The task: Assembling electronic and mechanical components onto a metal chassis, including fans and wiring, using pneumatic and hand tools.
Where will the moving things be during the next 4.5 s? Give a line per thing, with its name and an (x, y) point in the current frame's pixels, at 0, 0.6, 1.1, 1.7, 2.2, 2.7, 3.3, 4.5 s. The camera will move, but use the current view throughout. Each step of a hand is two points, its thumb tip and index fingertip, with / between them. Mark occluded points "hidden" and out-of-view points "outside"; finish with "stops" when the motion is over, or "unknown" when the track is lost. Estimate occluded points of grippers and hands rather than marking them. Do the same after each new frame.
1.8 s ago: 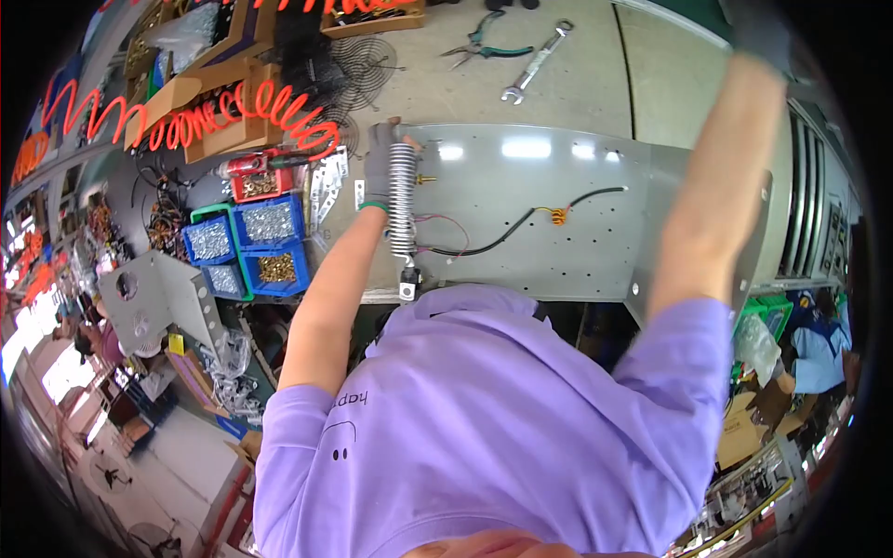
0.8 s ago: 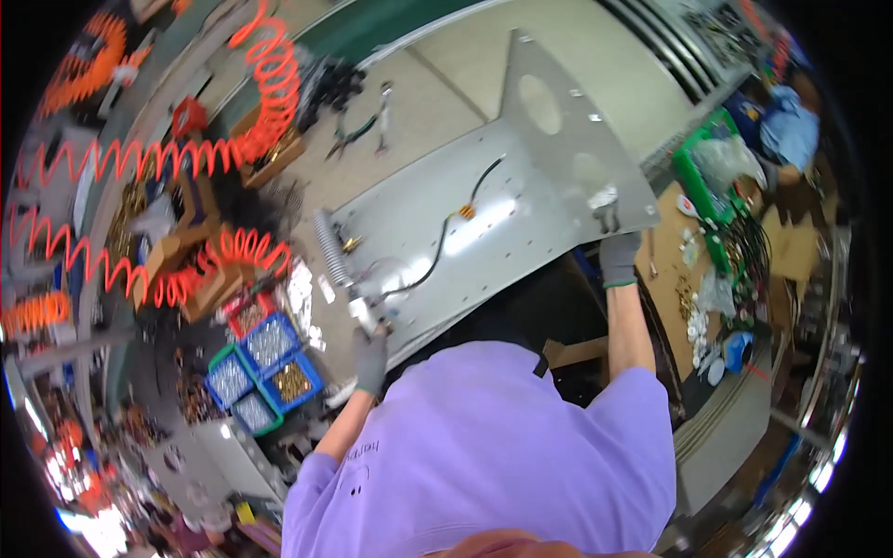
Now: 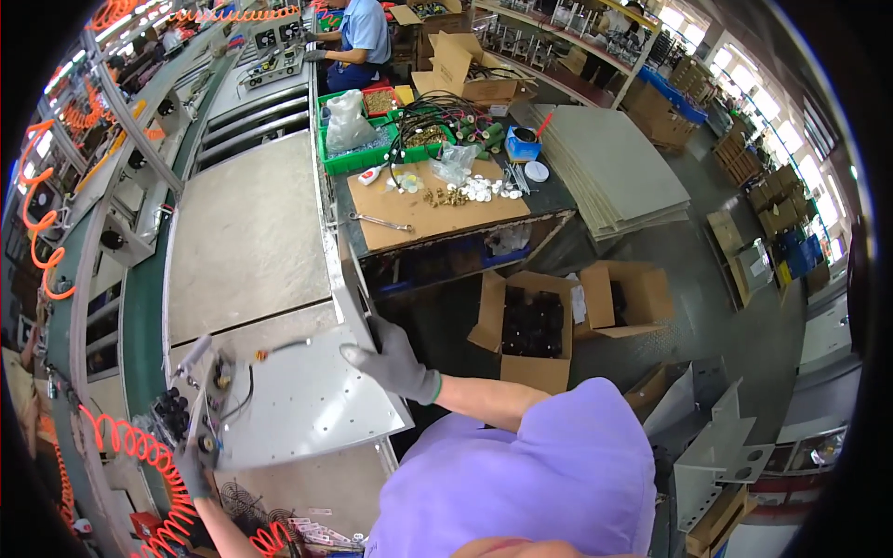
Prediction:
grey metal chassis with coil and wiring: (293, 398) (305, 417) stops
brass valve with black hoses: hidden hidden hidden hidden hidden hidden outside (241, 470)
left hand: (193, 439)/(195, 438) (250, 509)/(249, 503) outside outside outside outside outside (241, 474)/(236, 460)
right hand: (344, 353)/(350, 339) (363, 520)/(365, 514) (226, 504)/(237, 500) (317, 557)/(323, 553) (290, 536)/(296, 533) (288, 533)/(293, 530) (223, 498)/(230, 490) (243, 463)/(244, 450)

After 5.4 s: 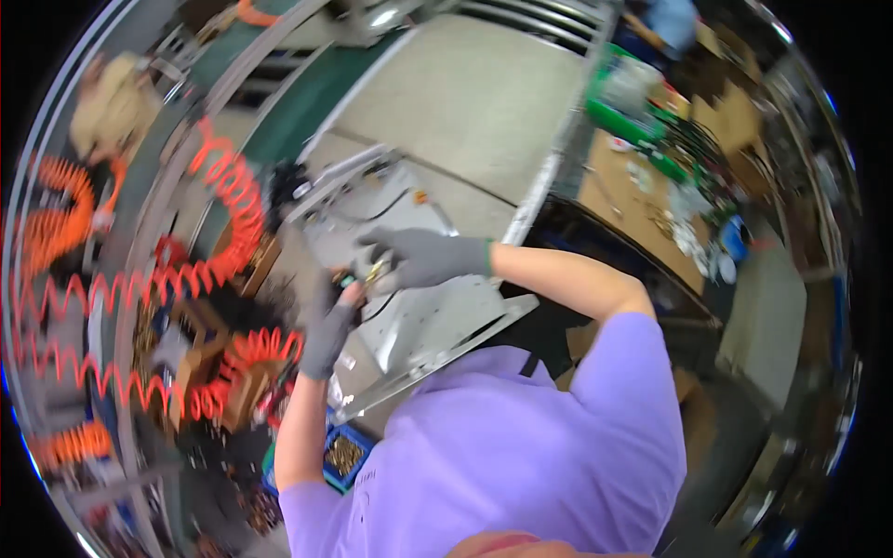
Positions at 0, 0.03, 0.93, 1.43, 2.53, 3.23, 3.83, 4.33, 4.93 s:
brass valve with black hoses: (356, 280) (357, 278) (345, 274) (308, 256) (383, 260) (326, 318) (323, 336) (295, 351) (289, 230)
left hand: (354, 287)/(352, 275) (358, 286)/(356, 273) (341, 287)/(343, 283) (305, 272)/(289, 267) (368, 394)/(362, 394) (306, 332)/(309, 322) (290, 337)/(293, 328) (270, 354)/(286, 333) (301, 241)/(297, 224)
right hand: (373, 280)/(367, 257) (373, 275)/(371, 249) (361, 255)/(356, 248) (326, 242)/(316, 244) (375, 248)/(376, 243) (318, 291)/(316, 289) (310, 318)/(306, 312) (285, 334)/(277, 321) (563, 259)/(551, 250)

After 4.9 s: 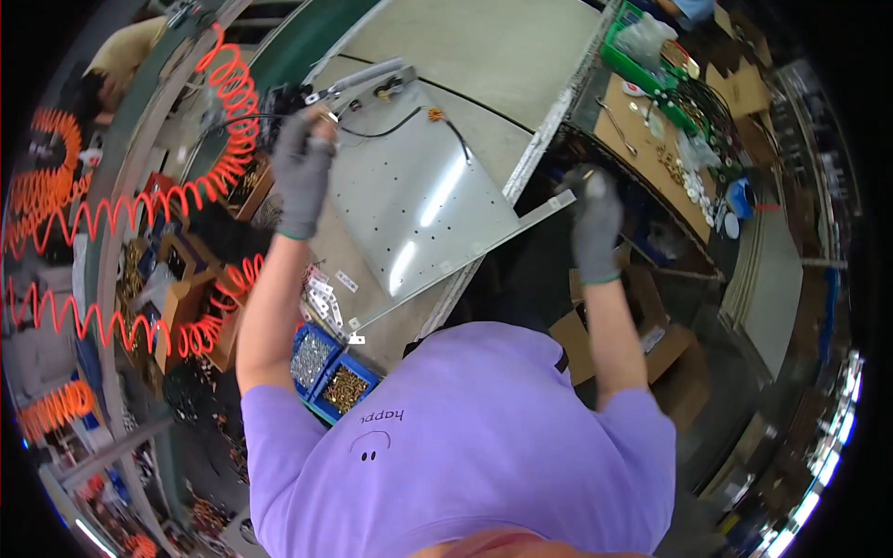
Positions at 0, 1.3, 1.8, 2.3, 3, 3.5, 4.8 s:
brass valve with black hoses: (315, 114) (478, 173) (501, 186) (507, 185) (511, 186) stops
left hand: (327, 126)/(325, 109) (484, 191)/(495, 188) (497, 195)/(511, 192) (510, 195)/(520, 191) (527, 187)/(528, 186) (529, 179)/(527, 187) (521, 176)/(515, 170)
right hand: (598, 178)/(584, 170) (525, 210)/(529, 204) (516, 204)/(520, 199) (518, 203)/(521, 200) (513, 203)/(513, 199) (512, 199)/(508, 201) (529, 195)/(510, 202)

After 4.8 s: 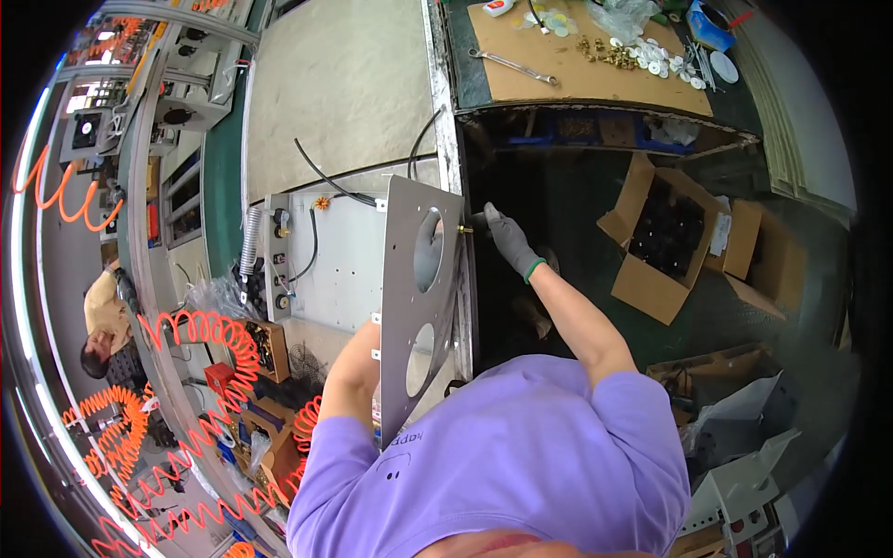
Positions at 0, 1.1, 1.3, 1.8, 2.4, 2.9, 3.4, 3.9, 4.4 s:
brass valve with black hoses: (446, 229) (434, 201) (447, 196) (451, 208) (450, 214) (452, 214) (446, 210) (447, 204) (451, 202)
silver ring wrench: (513, 67) (513, 67) (513, 67) (504, 66) (497, 205) (486, 217) stops
left hand: (442, 218)/(438, 209) (477, 202)/(476, 197) (474, 237)/(476, 229) (474, 227)/(473, 220) (447, 232)/(444, 225) (441, 237)/(435, 227) (455, 212)/(449, 203) (450, 206)/(454, 202) (455, 202)/(452, 192)
right hand: (480, 208)/(474, 221) (468, 198)/(464, 197) (472, 194)/(479, 196) (517, 77)/(525, 75) (501, 185)/(517, 204) (483, 203)/(488, 227) (487, 209)/(490, 234) (488, 209)/(493, 230) (494, 208)/(494, 223)

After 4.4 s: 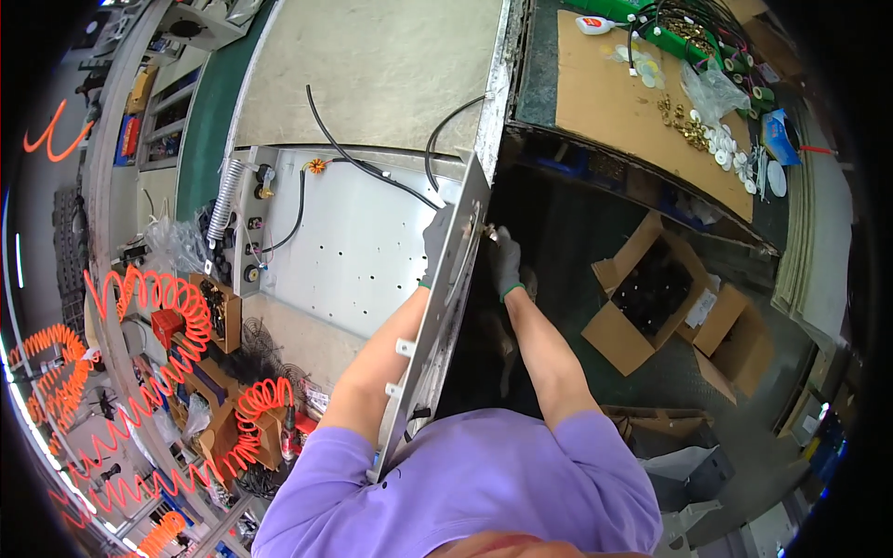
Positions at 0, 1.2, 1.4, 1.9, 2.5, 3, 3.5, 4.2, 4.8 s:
grey metal chassis with coil and wiring: (356, 251) (359, 292) (348, 299) (313, 395) stops
brass valve with black hoses: (467, 226) (412, 326) stops
silver ring wrench: (494, 236) (589, 157) hidden hidden hidden hidden hidden hidden hidden
clear plastic bag of parts: hidden hidden (444, 548) (444, 548) (444, 548) (438, 552) (441, 543) (434, 544) (425, 555)
left hand: (470, 223)/(468, 211) (391, 386)/(387, 378) (397, 434)/(394, 426) (379, 500)/(374, 495) (436, 542)/(442, 531) (442, 540)/(445, 537) (445, 540)/(442, 542) (438, 530)/(440, 531) (402, 495)/(396, 487)
right hand: (498, 228)/(491, 242) (457, 331)/(459, 308) (457, 370)/(455, 358) (359, 467)/(360, 459) (394, 539)/(387, 544) (383, 534)/(381, 535) (425, 527)/(423, 523) (419, 543)/(420, 539) (288, 508)/(290, 500)

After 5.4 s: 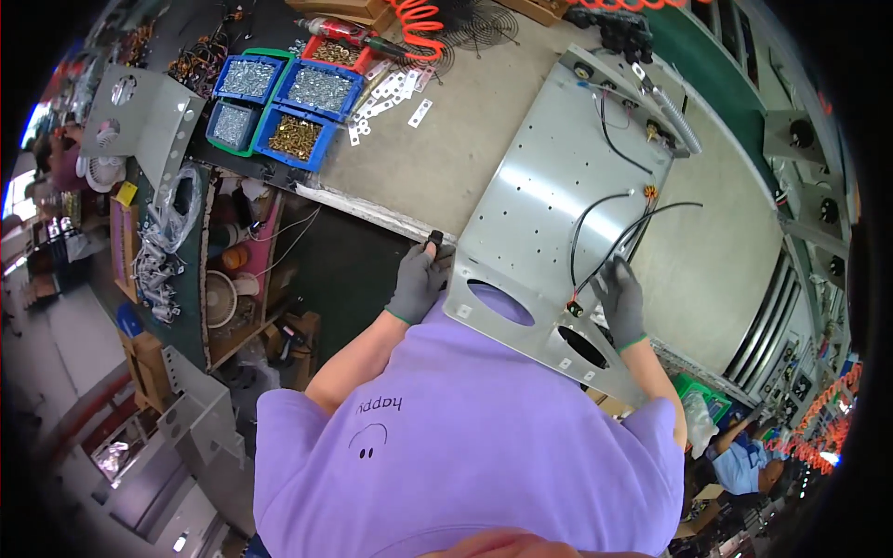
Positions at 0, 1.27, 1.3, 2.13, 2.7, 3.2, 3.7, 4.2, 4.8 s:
grey metal chassis with coil and wiring: (565, 202) (558, 172) (556, 175) (548, 170) stops
small black plastic fitting: (435, 240) (440, 193) (437, 192) (434, 194) (429, 195) (441, 189) (435, 195) stops
left hand: (432, 245)/(445, 246) (438, 195)/(440, 191) (443, 193)/(441, 190) (436, 197)/(432, 194) (427, 203)/(427, 202) (442, 196)/(436, 194) (435, 196)/(435, 193) stops
right hand: (614, 268)/(607, 257) (451, 184)/(444, 181) (456, 184)/(446, 180) (444, 186)/(446, 190) (439, 193)/(435, 187) (445, 183)/(455, 197) (440, 184)/(448, 193) (447, 200)/(440, 190) (438, 185)/(449, 197)

